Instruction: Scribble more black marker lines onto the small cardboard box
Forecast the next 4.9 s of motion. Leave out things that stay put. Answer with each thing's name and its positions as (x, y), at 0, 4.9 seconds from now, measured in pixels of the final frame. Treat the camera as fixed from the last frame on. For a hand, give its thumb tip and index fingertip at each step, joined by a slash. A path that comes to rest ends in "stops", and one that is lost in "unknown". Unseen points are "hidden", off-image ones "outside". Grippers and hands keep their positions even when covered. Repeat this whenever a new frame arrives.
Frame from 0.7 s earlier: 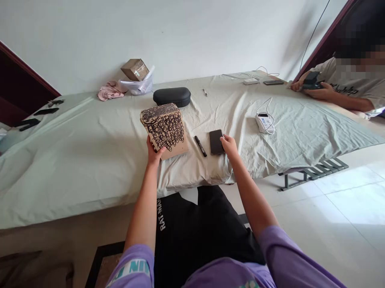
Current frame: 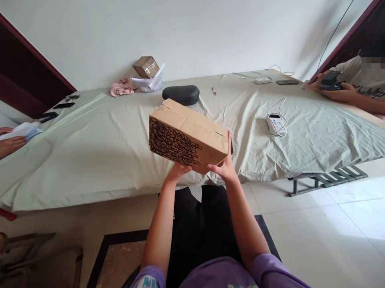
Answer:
scribbled cardboard box: (189, 137) (194, 170)
left hand: (186, 166)/(185, 147) (174, 163)/(186, 160)
right hand: (207, 164)/(225, 130) (212, 173)/(218, 141)

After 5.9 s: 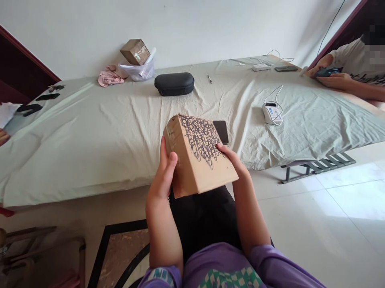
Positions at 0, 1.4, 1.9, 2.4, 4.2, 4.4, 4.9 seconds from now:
scribbled cardboard box: (199, 154) (199, 152) (181, 156) (169, 147) (169, 141) (170, 141) (171, 139)
black marker pen: hidden hidden hidden (200, 132) (209, 126) (213, 124) (202, 143)

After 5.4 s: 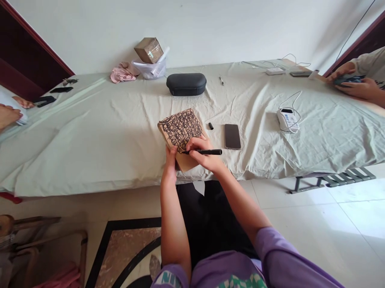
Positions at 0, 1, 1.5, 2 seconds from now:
black marker pen: (203, 152) (225, 143) (220, 136) (215, 133)
left hand: (175, 145)/(175, 139) (177, 159)/(161, 139) (153, 159)/(150, 143) (149, 158)/(150, 144)
right hand: (190, 152)/(189, 153) (224, 144)/(222, 131) (222, 141)/(221, 136) (220, 138)/(218, 138)

